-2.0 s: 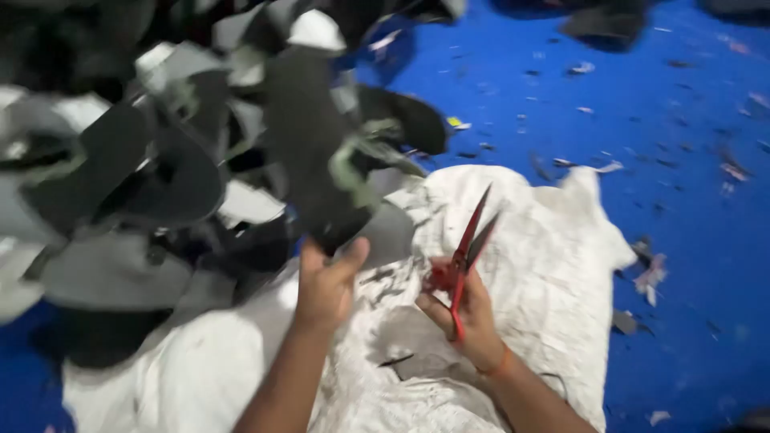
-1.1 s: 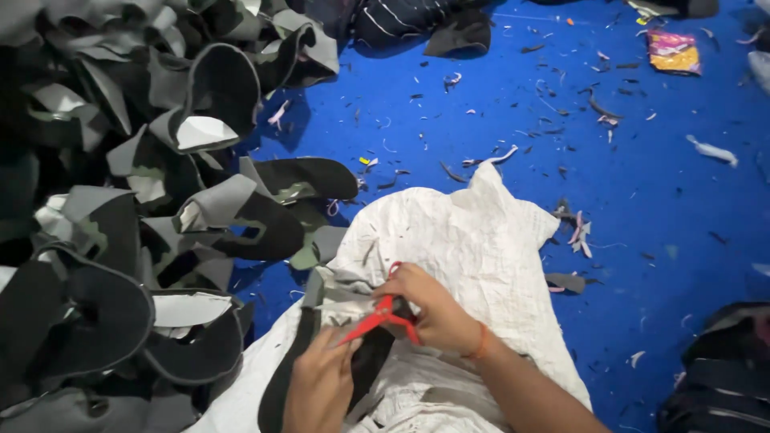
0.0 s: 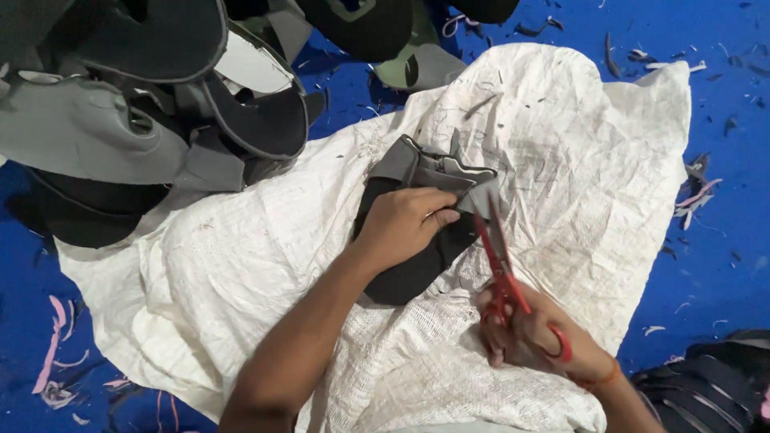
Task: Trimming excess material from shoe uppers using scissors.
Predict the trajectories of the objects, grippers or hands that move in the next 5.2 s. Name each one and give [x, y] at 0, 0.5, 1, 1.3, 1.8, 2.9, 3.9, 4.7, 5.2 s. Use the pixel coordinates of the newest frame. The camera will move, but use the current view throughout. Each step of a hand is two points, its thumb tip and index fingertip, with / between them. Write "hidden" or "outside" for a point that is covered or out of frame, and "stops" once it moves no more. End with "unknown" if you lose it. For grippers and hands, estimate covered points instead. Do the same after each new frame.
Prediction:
red scissors: [502, 272] [490, 280] [486, 276] [483, 273] [530, 137] [472, 171] [478, 174] [470, 185] [498, 172]
black and gray shoe upper: [427, 216] [427, 216] [428, 218] [431, 212] [459, 236] [425, 248] [436, 253] [432, 249] [446, 250]
left hand: [457, 216]/[453, 201] [441, 204]/[437, 203] [438, 213]/[437, 216] [428, 193]/[427, 189] [437, 217]/[425, 176] [389, 219]/[386, 225] [419, 226]/[409, 202] [404, 210]/[396, 209] [410, 215]/[405, 206]
right hand: [513, 309]/[479, 302] [530, 310]/[474, 309] [515, 302]/[472, 305] [481, 318]/[472, 310] [499, 186]/[537, 152] [462, 218]/[486, 189] [463, 221]/[490, 191] [458, 230]/[476, 201] [491, 210]/[521, 180]

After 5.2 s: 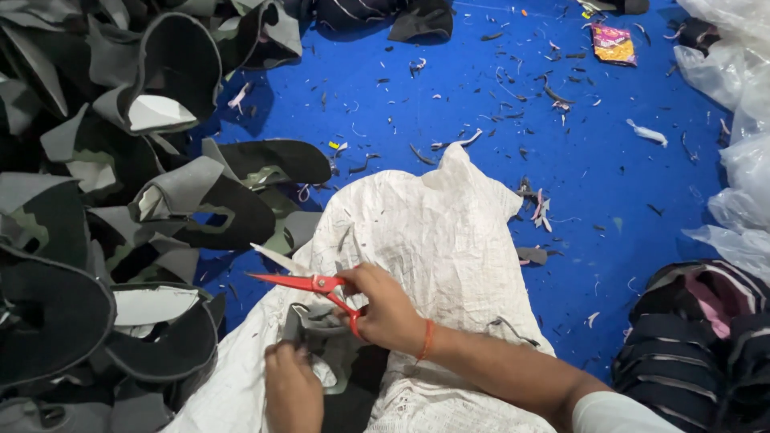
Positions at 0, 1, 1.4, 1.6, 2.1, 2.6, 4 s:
red scissors: [320, 284] [343, 375] [349, 360] [343, 384] [358, 277] [391, 254] [354, 309]
black and gray shoe upper: [337, 361] [317, 364] [323, 353] [324, 357] [301, 338] [285, 275] [242, 329]
left hand: [302, 349]/[294, 345] [269, 354]/[268, 354] [262, 347]/[263, 347] [277, 343]/[260, 336] [287, 325]/[288, 310] [303, 317]/[303, 281] [190, 375]/[209, 327]
right hand: [336, 312]/[338, 279] [370, 381]/[360, 405] [361, 389]/[366, 388] [372, 420]/[359, 416] [351, 331]/[337, 290] [340, 299]/[349, 261] [364, 323]/[363, 352]

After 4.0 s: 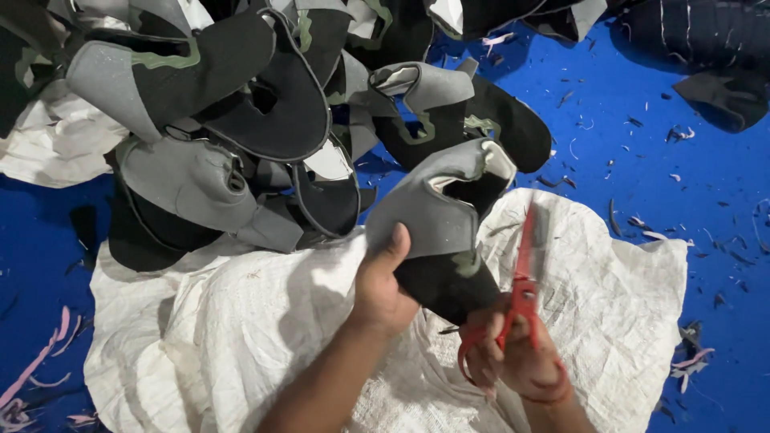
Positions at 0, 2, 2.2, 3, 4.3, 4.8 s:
red scissors: [523, 296] [577, 270] [556, 268] [563, 253] [509, 260] [509, 263]
black and gray shoe upper: [439, 229] [500, 224] [476, 231] [482, 225] [428, 175] [402, 165]
right hand: [528, 314]/[493, 331] [523, 306]/[548, 254] [512, 290]/[535, 255] [514, 279]/[542, 240] [483, 291]/[512, 256] [475, 293]/[503, 249]

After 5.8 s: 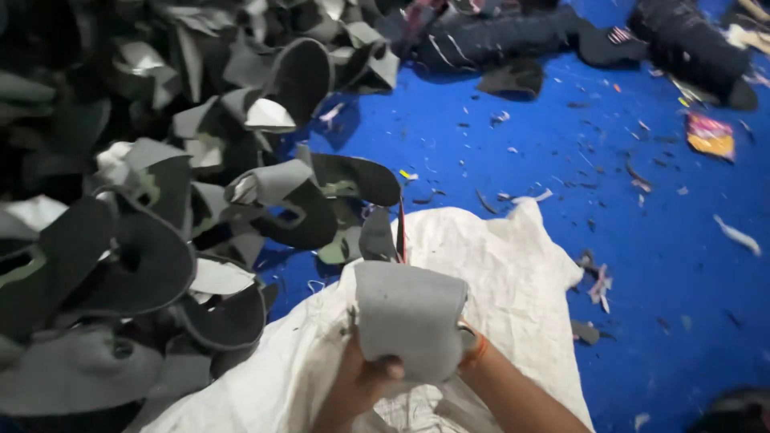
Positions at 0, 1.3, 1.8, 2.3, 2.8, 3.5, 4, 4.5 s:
red scissors: [401, 241] [552, 252] [518, 238] [467, 237] [459, 236] [493, 238] [484, 236] [490, 232]
black and gray shoe upper: [407, 319] [396, 269] hidden hidden hidden hidden hidden hidden
left hand: [400, 367]/[399, 324] [423, 235]/[397, 235] [390, 168]/[404, 140] [310, 255]/[296, 231] [309, 295]/[300, 276] [160, 264]/[193, 225] [137, 275]/[153, 243] [276, 261]/[266, 243]
right hand: [415, 300]/[384, 277] [515, 247]/[532, 234] [485, 250]/[490, 230] [445, 257]/[443, 241] [454, 252]/[435, 236] [504, 242]/[472, 229] [477, 242]/[460, 230] [480, 258]/[466, 224]

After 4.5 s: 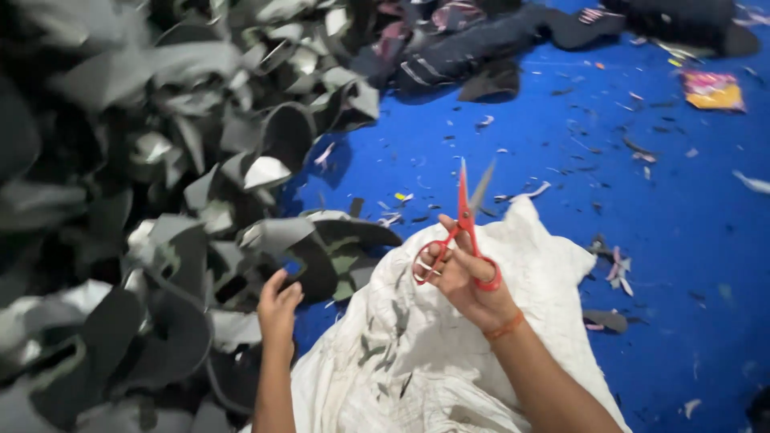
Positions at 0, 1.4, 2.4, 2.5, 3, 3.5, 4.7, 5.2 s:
red scissors: [464, 224] [384, 280] [384, 280] [400, 278] [536, 267] [582, 259] [485, 312] [493, 312]
black and gray shoe upper: [351, 235] [382, 332] [376, 347] [354, 307] [468, 286] [496, 277] [461, 263] [468, 263]
black and gray shoe upper: [291, 253] [301, 331] [315, 327] [290, 327] [381, 330] [376, 326] [386, 312] [386, 312]
black and gray shoe upper: hidden [241, 289] [237, 302] [219, 299] [318, 280] [322, 273] stops
left hand: [300, 289]/[290, 274] [304, 356]/[293, 339] [317, 355]/[309, 345] [299, 345]/[284, 335] [312, 339]/[296, 327] [456, 308]/[447, 304] [436, 271]/[433, 276] [438, 276]/[435, 281]
right hand: [459, 249]/[444, 221] [379, 308]/[378, 277] [356, 321]/[367, 301] [370, 300]/[386, 283] [499, 299]/[498, 278] [547, 286]/[554, 263] [490, 338]/[494, 344] [494, 333]/[491, 340]

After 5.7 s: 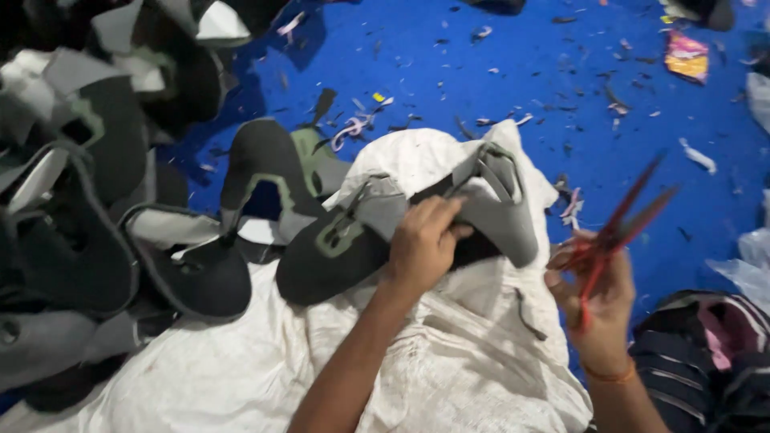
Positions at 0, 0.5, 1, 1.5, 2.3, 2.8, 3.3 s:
red scissors: [604, 244] [616, 220] [633, 243] [534, 305] [510, 310] [507, 315] [503, 306]
black and gray shoe upper: [481, 210] [503, 261] [501, 267] [513, 260] [498, 275] [499, 261] [495, 258]
left hand: [466, 224]/[458, 197] [488, 252]/[490, 233] [484, 254]/[483, 251] [468, 226]/[469, 224] [479, 260]/[474, 255] [468, 232]/[459, 234] [455, 235]/[450, 237]
right hand: [541, 279]/[569, 239] [550, 241]/[588, 235] [579, 257]/[617, 244] [532, 340]/[512, 318] [512, 351]/[494, 327] [528, 353]/[490, 338] [510, 346]/[494, 336]

